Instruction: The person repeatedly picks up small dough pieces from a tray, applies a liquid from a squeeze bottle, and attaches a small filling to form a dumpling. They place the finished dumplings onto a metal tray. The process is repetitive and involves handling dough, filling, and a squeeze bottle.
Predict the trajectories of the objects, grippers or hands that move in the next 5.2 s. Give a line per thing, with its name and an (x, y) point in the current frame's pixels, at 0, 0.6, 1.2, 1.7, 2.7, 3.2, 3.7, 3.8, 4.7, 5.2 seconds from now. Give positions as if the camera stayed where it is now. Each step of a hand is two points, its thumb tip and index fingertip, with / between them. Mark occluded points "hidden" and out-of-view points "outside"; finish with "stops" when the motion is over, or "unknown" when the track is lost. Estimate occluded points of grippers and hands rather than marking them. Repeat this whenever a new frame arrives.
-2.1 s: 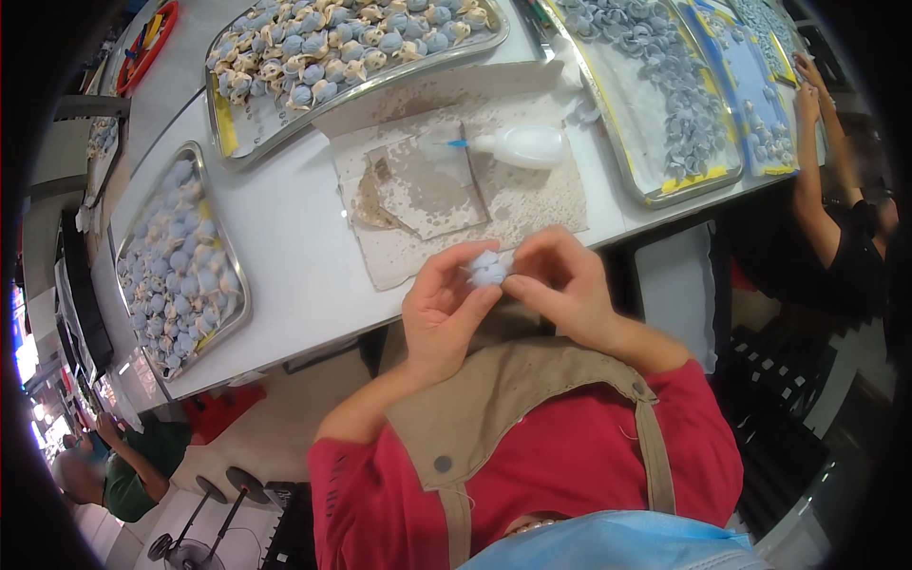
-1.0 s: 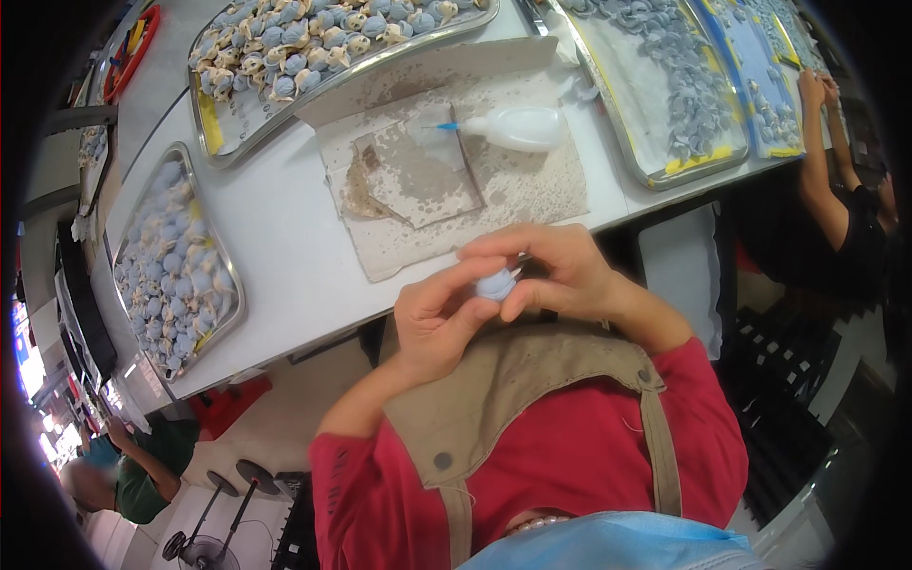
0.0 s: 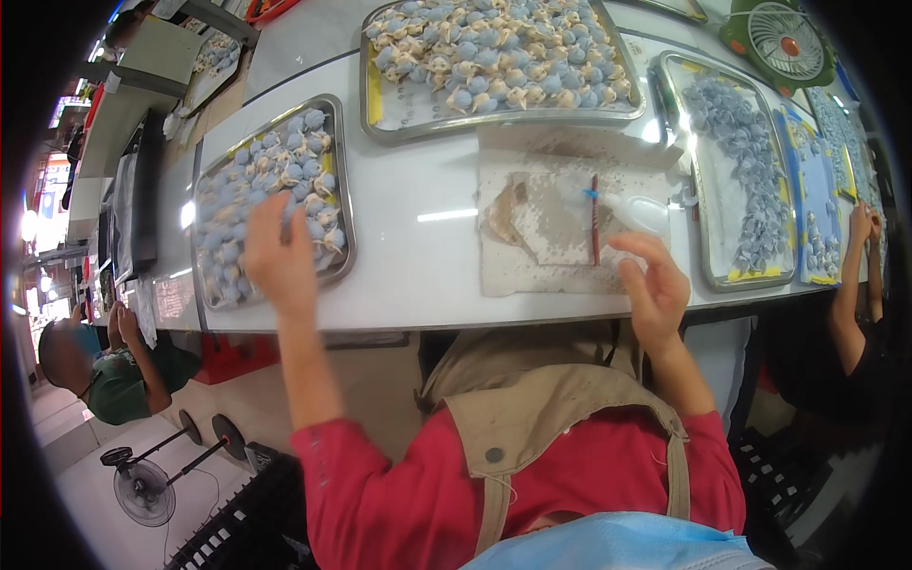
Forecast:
white squeeze bottle with blue nozzle: (637, 214) (637, 214) (639, 212) (657, 264) (647, 324) (657, 318) (659, 263) (644, 220) (640, 196) (640, 196)
small blue and cream figurine piece: hidden (453, 101) (443, 150) (559, 285) (557, 303) (562, 299) (556, 286) (554, 279) (591, 282) (585, 292)
small blue cap piece: hidden hidden hidden hidden hidden hidden hidden hidden (613, 300) (589, 291)
left hand: (301, 206)/(291, 191) (445, 107)/(456, 90) (450, 170)/(438, 127) (563, 299)/(563, 263) (569, 319)/(563, 280) (566, 312)/(562, 279) (555, 297)/(553, 264) (555, 292)/(553, 257) (597, 312)/(595, 260) (590, 312)/(593, 269)
right hand: (622, 266)/(621, 242) (673, 231)/(672, 219) (651, 217)/(664, 190) (651, 274)/(666, 252) (624, 327)/(658, 306) (635, 320)/(666, 300) (650, 261)/(664, 248) (645, 223)/(653, 214) (631, 299)/(622, 289) (608, 311)/(614, 295)

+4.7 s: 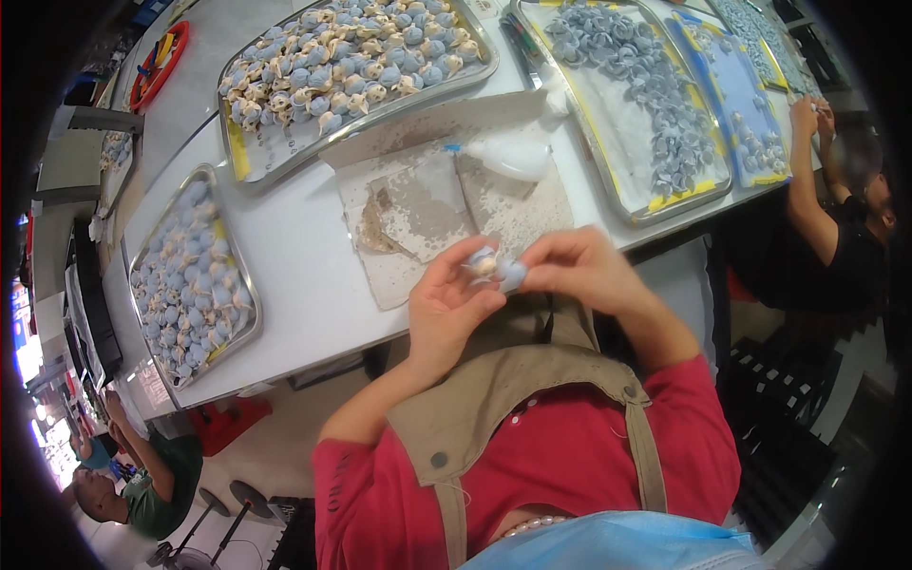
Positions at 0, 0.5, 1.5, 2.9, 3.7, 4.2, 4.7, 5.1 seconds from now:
white squeeze bottle with blue nozzle: (509, 157) (509, 157) (509, 157) (509, 157) (550, 260) (538, 292) (551, 284) (553, 275)
small blue and cream figurine piece: (482, 264) (477, 277) (493, 301) hidden hidden hidden hidden hidden
small blue and cream figurine piece: hidden hidden hidden (275, 107) (456, 273) (455, 288) stops
small blue cap piece: (513, 275) (481, 274) (493, 303) hidden hidden hidden hidden hidden
left hand: (497, 293)/(481, 239) (489, 296)/(481, 250) (493, 320)/(495, 285) (279, 120)/(275, 99) (466, 290)/(452, 255) (473, 301)/(453, 266) (472, 300)/(454, 267) (464, 297)/(449, 266)
right hand: (531, 269)/(521, 260) (509, 289)/(505, 272) (501, 319)/(475, 273) (535, 161)/(542, 127) (544, 268)/(564, 237) (521, 303)/(550, 266) (540, 292)/(565, 258) (541, 277)/(563, 250)

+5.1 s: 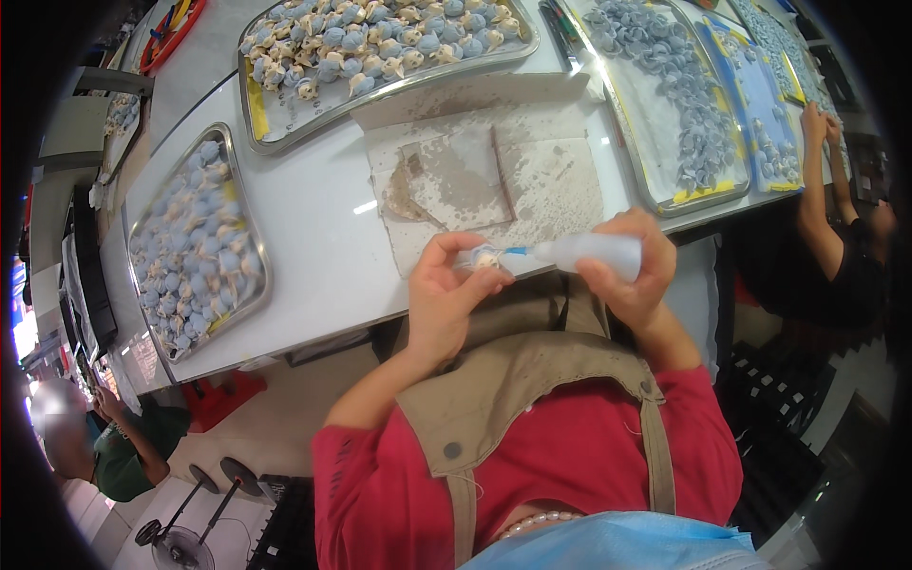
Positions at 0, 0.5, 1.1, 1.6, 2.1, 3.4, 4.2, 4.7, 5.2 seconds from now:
white squeeze bottle with blue nozzle: (594, 254) (555, 158) (550, 148) (550, 148) (550, 148) (550, 148) (547, 145) (536, 161) (558, 148)
small blue and cream figurine piece: (484, 258) (472, 246) (509, 246) (514, 233) (495, 236) (482, 263) hidden hidden hidden
small blue and cream figurine piece: hidden hidden hidden hidden hidden hidden hidden (265, 86) (465, 230)
small blue cap piece: hidden hidden (665, 82) (527, 243) (498, 233) (482, 263) hidden hidden hidden
left hand: (496, 271)/(480, 239) (478, 263)/(464, 226) (518, 261)/(506, 225) (531, 261)/(516, 208) (506, 253)/(500, 214) (466, 274)/(463, 237) (288, 75)/(280, 66) (272, 90)/(266, 74) (463, 247)/(452, 202)
right hand: (578, 256)/(602, 231) (592, 138)/(601, 129) (666, 94)/(669, 81) (548, 253)/(540, 232) (530, 251)/(525, 237) (490, 276)/(466, 219) (564, 146)/(575, 126) (528, 182)/(546, 154) (553, 164)/(571, 140)

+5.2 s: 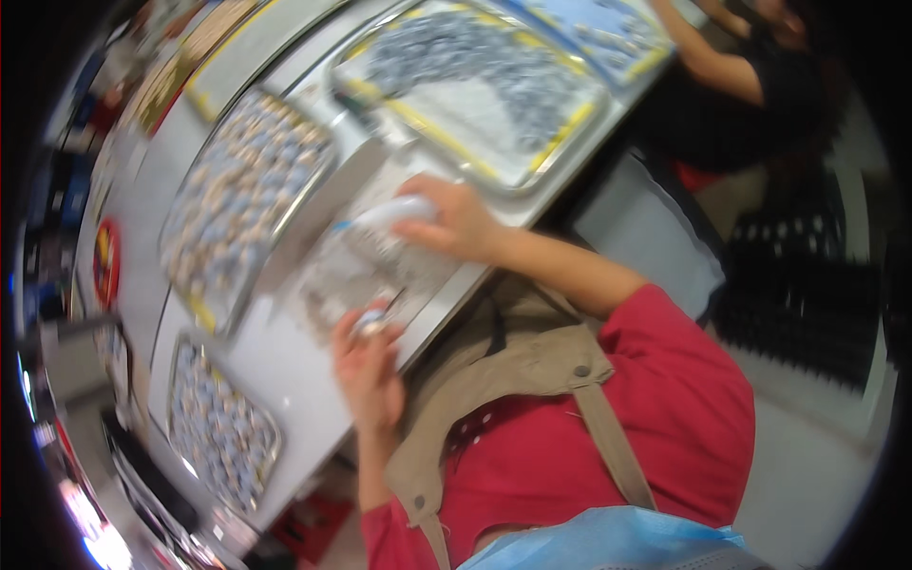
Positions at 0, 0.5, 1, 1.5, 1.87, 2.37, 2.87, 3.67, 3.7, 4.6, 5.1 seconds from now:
white squeeze bottle with blue nozzle: (398, 214) (447, 263) (437, 294) (437, 285) (441, 283) (427, 235) (388, 216) stops
small blue and cream figurine piece: (370, 323) (393, 327) (392, 333) (391, 330) (394, 330) (386, 328) (387, 332) (410, 301) (411, 299) (414, 319) (404, 328)
small blue cap piece: hidden hidden hidden hidden hidden hidden hidden (423, 216) (424, 239) (416, 315) (405, 325)
left hand: (373, 338)/(351, 307) (408, 338)/(382, 313) (411, 339)/(383, 318) (407, 339)/(383, 319) (409, 338)/(385, 319) (392, 339)/(376, 316) (392, 349)/(379, 320) (422, 318)/(401, 288) (424, 316)/(403, 286) (424, 328)/(398, 297) (414, 336)/(399, 309)
right hand: (403, 229)/(407, 198) (446, 268)/(446, 240) (437, 308)/(439, 270) (437, 293)/(443, 262) (439, 294)/(442, 263) (422, 231)/(427, 214) (416, 87)/(402, 73) (435, 209)/(421, 199) (433, 225)/(420, 216) (436, 315)/(424, 303) (429, 325)/(416, 321)

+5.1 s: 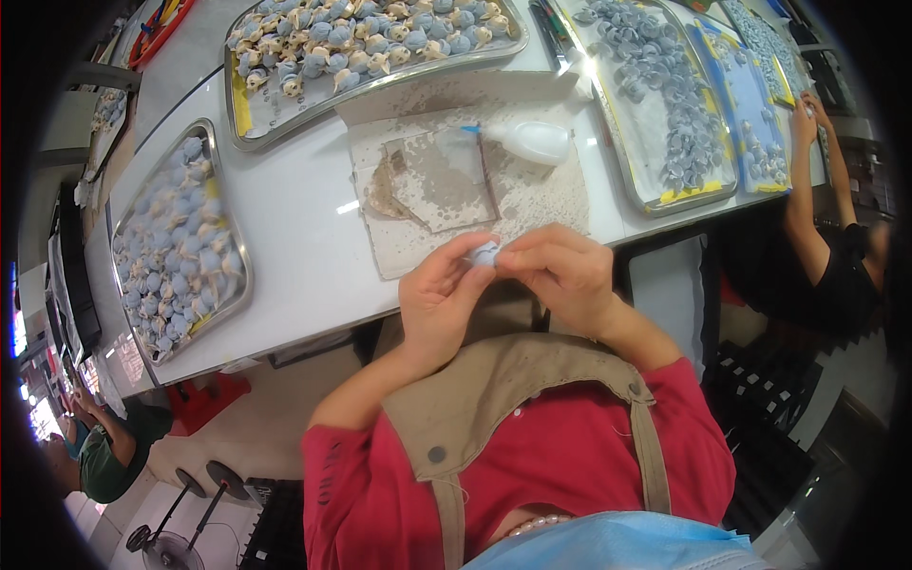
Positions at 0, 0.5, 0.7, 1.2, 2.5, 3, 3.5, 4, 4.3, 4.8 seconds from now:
white squeeze bottle with blue nozzle: (533, 141) (533, 141) (533, 141) (533, 141) (533, 141) (533, 141) (535, 141) (564, 185) (577, 239) (555, 256)
small blue and cream figurine piece: (483, 256) (482, 256) (483, 256) (482, 265) (486, 287) (300, 231) hidden hidden hidden hidden
small blue and cream figurine piece: hidden hidden hidden hidden hidden hidden (295, 81) (413, 210) (448, 241) (453, 257)
small blue cap piece: (486, 254) (484, 256) (485, 255) (485, 265) (486, 289) (300, 231) hidden hidden hidden hidden
left hand: (488, 270)/(487, 234) (483, 270)/(472, 221) (492, 278)/(480, 226) (485, 281)/(486, 240) (472, 294)/(445, 210) (319, 243)/(293, 211) (295, 95)/(288, 74) (421, 222)/(406, 177) (460, 259)/(446, 218) (462, 273)/(451, 232)
right hand: (511, 268)/(508, 258) (505, 265)/(509, 243) (506, 273)/(512, 248) (506, 280)/(504, 248) (485, 314)/(487, 275) (488, 237)/(493, 195) (544, 150)/(555, 123) (563, 191)/(570, 172) (559, 247)/(583, 217) (537, 265)/(564, 237)

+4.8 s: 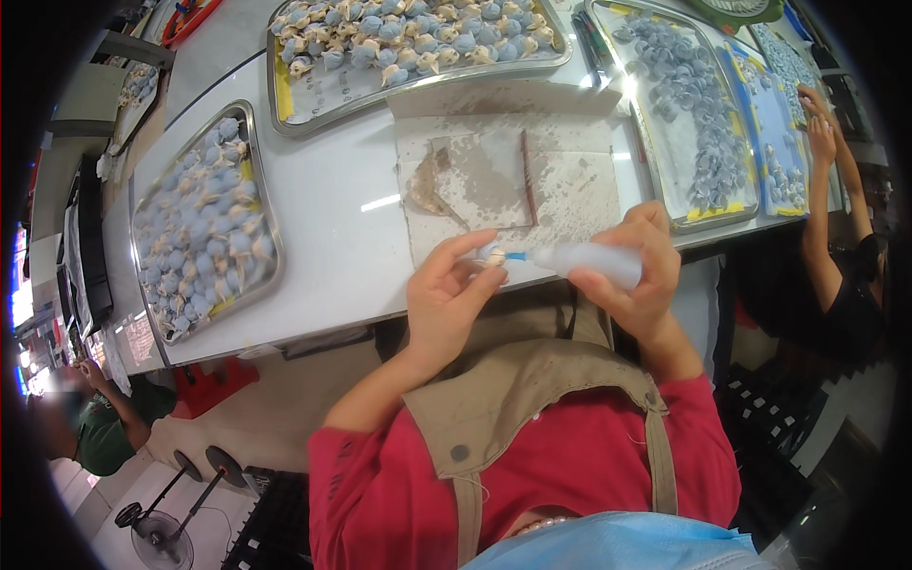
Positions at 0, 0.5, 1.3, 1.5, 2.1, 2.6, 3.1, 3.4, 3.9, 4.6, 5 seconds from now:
white squeeze bottle with blue nozzle: (594, 262) (606, 253) (575, 169) (578, 160) stops
small blue and cream figurine piece: (490, 258) (491, 252) (480, 257) (483, 250) (525, 243) (521, 251) (521, 252) (522, 256) (522, 261) (535, 285) (527, 290)
small blue cap piece: hidden hidden hidden hidden (643, 166) (528, 248) (523, 250) (525, 255) (525, 258) (535, 288) (527, 292)
left hand: (499, 274)/(490, 234) (491, 259)/(488, 231) (471, 269)/(471, 229) (475, 265)/(475, 224) (518, 252)/(519, 221) (512, 259)/(520, 227) (520, 266)/(522, 231) (521, 263)/(525, 233) (524, 270)/(526, 236) (532, 310)/(533, 266) (523, 305)/(531, 275)
right hand: (574, 271)/(602, 245) (580, 262)/(609, 236) (587, 168)/(594, 159) (646, 133)/(653, 125) (630, 177)/(649, 157) (537, 273)/(545, 242) (545, 269)/(549, 249) (545, 270)/(550, 250) (543, 277)/(558, 261) (539, 314)/(514, 256) (530, 315)/(511, 263)

